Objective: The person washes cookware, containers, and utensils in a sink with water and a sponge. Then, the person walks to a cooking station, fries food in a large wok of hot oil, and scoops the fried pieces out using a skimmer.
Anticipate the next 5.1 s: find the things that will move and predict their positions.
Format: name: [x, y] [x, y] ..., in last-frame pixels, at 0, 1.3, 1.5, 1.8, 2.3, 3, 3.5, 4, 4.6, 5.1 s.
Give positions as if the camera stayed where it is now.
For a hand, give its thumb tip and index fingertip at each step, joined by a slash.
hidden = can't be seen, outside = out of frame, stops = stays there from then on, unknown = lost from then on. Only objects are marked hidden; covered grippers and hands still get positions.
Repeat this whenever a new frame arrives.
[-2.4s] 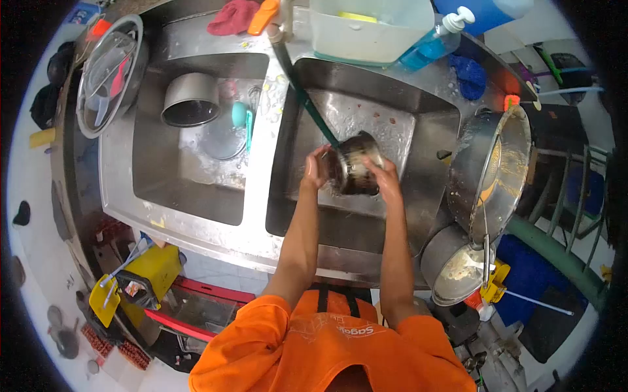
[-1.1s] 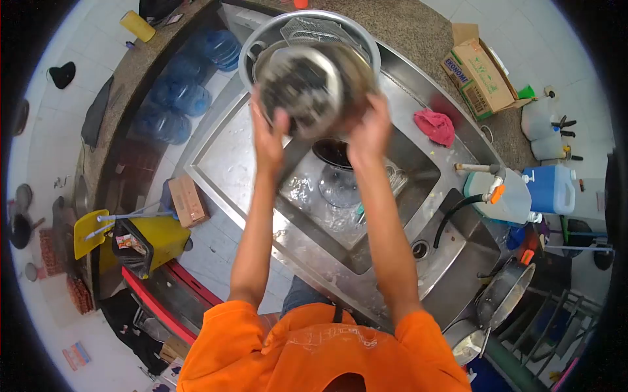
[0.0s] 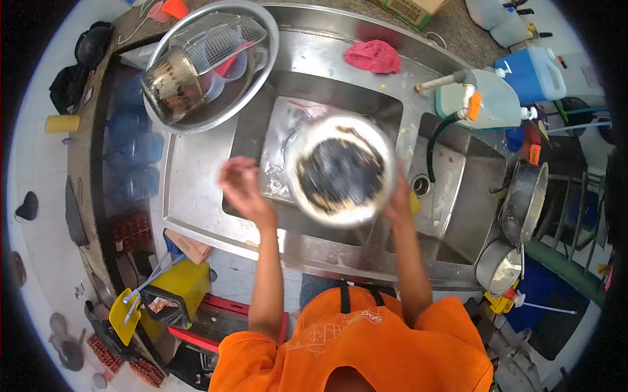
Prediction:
aluminium pot with blackened base: [341, 170] [438, 170] [445, 179] [446, 185] [438, 203] [388, 136] [165, 16] [181, 13] stops
teal plastic scoop: [343, 149] [343, 149] [343, 149] [343, 149] [343, 149] [343, 149] [343, 149] [343, 149] [343, 149] [320, 140]
left hand: [251, 170]/[236, 161] [425, 219]/[424, 214] [429, 226]/[424, 221] [433, 234]/[430, 228] [406, 247]/[407, 241] [319, 211]/[271, 118] [118, 33]/[134, 26] [147, 58]/[155, 53] [335, 148]/[331, 148] [338, 161]/[333, 153]
right hand: [403, 163]/[383, 157] [423, 198]/[423, 187] [432, 204]/[432, 192] [436, 197]/[440, 188] [468, 204]/[459, 200] [415, 176]/[412, 158] outside [243, 30]/[248, 21] [413, 191]/[410, 190] [432, 213]/[429, 212]

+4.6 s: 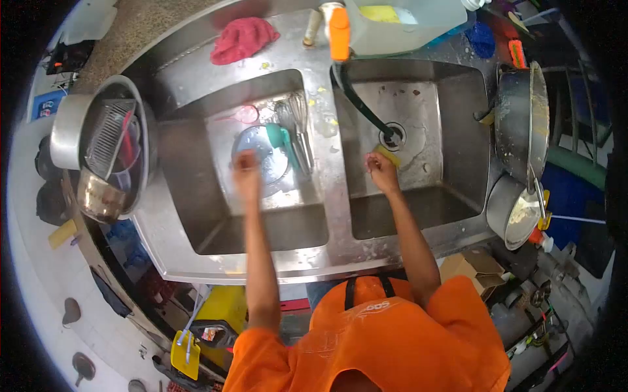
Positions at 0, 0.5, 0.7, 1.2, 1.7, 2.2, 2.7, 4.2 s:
teal plastic scoop: [276, 136] [263, 138] [250, 155] [412, 159] [392, 166] [404, 166] [392, 140] [134, 134]
large steel whisk: [289, 127] [282, 132] [259, 146] [399, 157] [400, 147] [400, 139] hidden [125, 174]
left hand: [251, 158]/[249, 159] [287, 151]/[278, 146] [277, 168]/[274, 164] [418, 188]/[401, 175] [387, 141]/[368, 138] [391, 124]/[389, 121] [395, 185]/[383, 174] [128, 195]/[131, 183]
right hand: [370, 157]/[367, 156] [402, 175]/[399, 173] [400, 176]/[397, 175] [405, 172]/[415, 152] [384, 154]/[396, 130] [399, 158]/[403, 138] [395, 142]/[395, 146] [119, 160]/[120, 144]

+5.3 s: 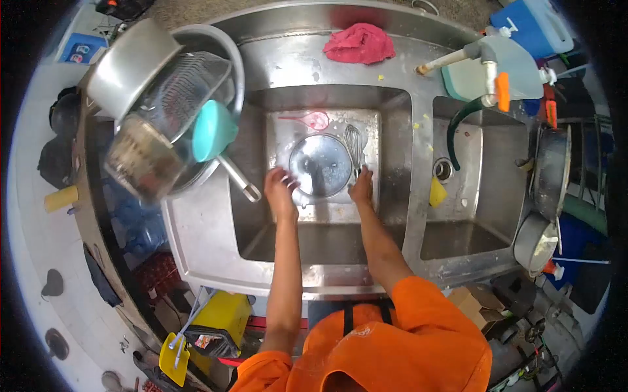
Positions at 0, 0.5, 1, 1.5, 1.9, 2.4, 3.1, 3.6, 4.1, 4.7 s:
smaller steel whisk: [355, 152] [454, 219] [441, 149] [458, 153] [447, 149] [406, 95] outside [187, 22] stops
pink plastic scoop: [317, 121] [312, 133] [457, 205] [455, 158] [451, 172] [457, 177] outside outside [212, 44] [212, 44]
left hand: [276, 171]/[281, 168] [321, 137]/[312, 126] [463, 216]/[456, 206] [461, 167]/[463, 169] [467, 215]/[463, 211] [422, 270]/[422, 260] [260, 283]/[262, 273] [235, 270]/[239, 263] [249, 267]/[252, 261] [305, 164]/[285, 170]
right hand: [351, 179]/[363, 162] [444, 246]/[447, 232] [441, 158]/[439, 163] [455, 171]/[451, 171] [453, 176]/[456, 165] [460, 188]/[459, 187] [166, 18]/[171, 11] [192, 4]/[199, 4] [304, 84]/[305, 80] [332, 165]/[361, 157]

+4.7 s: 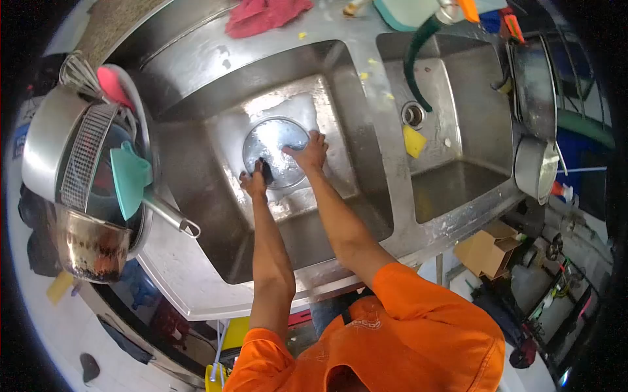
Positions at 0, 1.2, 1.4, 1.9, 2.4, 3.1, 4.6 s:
round metal pot lid: [278, 153] [416, 126] [409, 112] [450, 121] [426, 122] [419, 126] [472, 156]
left hand: [259, 159]/[242, 172] [399, 129]/[388, 134] [380, 118]/[376, 125] [430, 105]/[438, 107] [409, 133]/[411, 147] [399, 127]/[396, 133] [462, 194]/[457, 176]
right hand: [287, 150]/[316, 131] [443, 125]/[447, 122] [442, 105]/[450, 95] [428, 116]/[422, 102] [452, 119]/[449, 117] [419, 120]/[414, 102] [497, 170]/[501, 160]

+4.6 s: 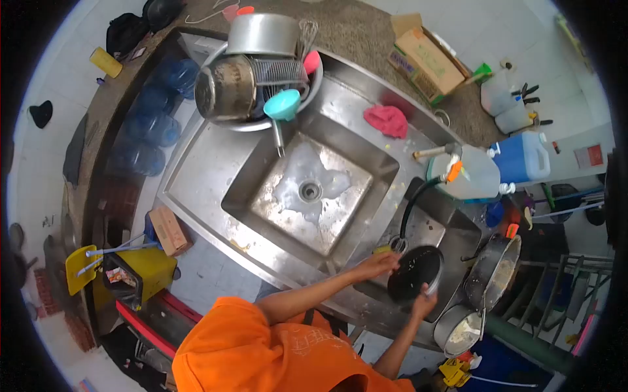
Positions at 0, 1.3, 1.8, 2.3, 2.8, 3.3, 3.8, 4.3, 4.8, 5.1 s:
round metal pot lid: [415, 273] [216, 34] [217, 39] [217, 39] [217, 39] [217, 39] [217, 39] [217, 39] [217, 39] hidden
large steel bowl with strainer and orange residue: [494, 271] [494, 271] [494, 271] [495, 272] [469, 278] [411, 268] [406, 248] [409, 251] [413, 247] [413, 247]
stacked rectangular steel trays: hidden hidden hidden hidden [511, 292] [511, 292] [511, 292] [488, 279] [416, 261] [415, 262]
left hand: [397, 263]/[399, 260] [185, 53]/[203, 55] [182, 42]/[181, 43] [338, 183]/[341, 179] [428, 285]/[424, 270] [378, 265]/[378, 265] [380, 247]/[376, 235] [385, 250]/[379, 244] [382, 242]/[380, 236] [399, 242]/[397, 238]
right hand: [425, 284]/[432, 285] [179, 43]/[199, 27] [416, 263]/[413, 254] [476, 294]/[477, 289] [459, 318]/[457, 314] [413, 292]/[415, 288] [468, 291]/[468, 295] [463, 294]/[463, 303] [413, 278]/[421, 281] [411, 236]/[413, 231]

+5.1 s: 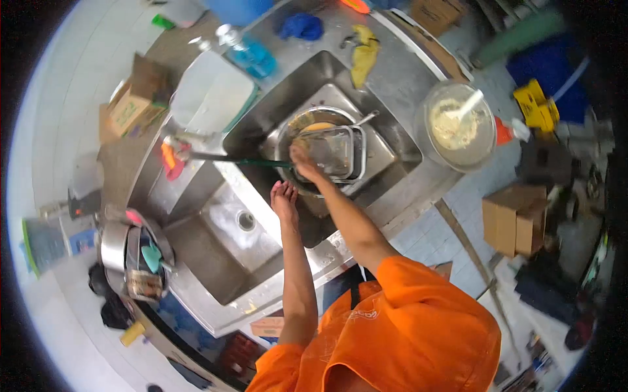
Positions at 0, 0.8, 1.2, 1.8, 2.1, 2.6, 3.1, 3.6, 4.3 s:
left hand: [279, 184]/[279, 181] [311, 171]/[314, 169] [328, 221]/[338, 213] [455, 298]/[450, 299] [500, 291]/[498, 287] [521, 346]/[520, 343] [522, 328]/[521, 326] [549, 338]/[548, 336] [547, 323]/[546, 322]
right hand: [292, 154]/[291, 147] [347, 220]/[347, 211] [430, 308]/[431, 305] [481, 353]/[482, 350] [439, 364]/[436, 362] [471, 364]/[469, 362] [505, 369]/[505, 368] [505, 365]/[505, 364] [562, 330]/[562, 330]

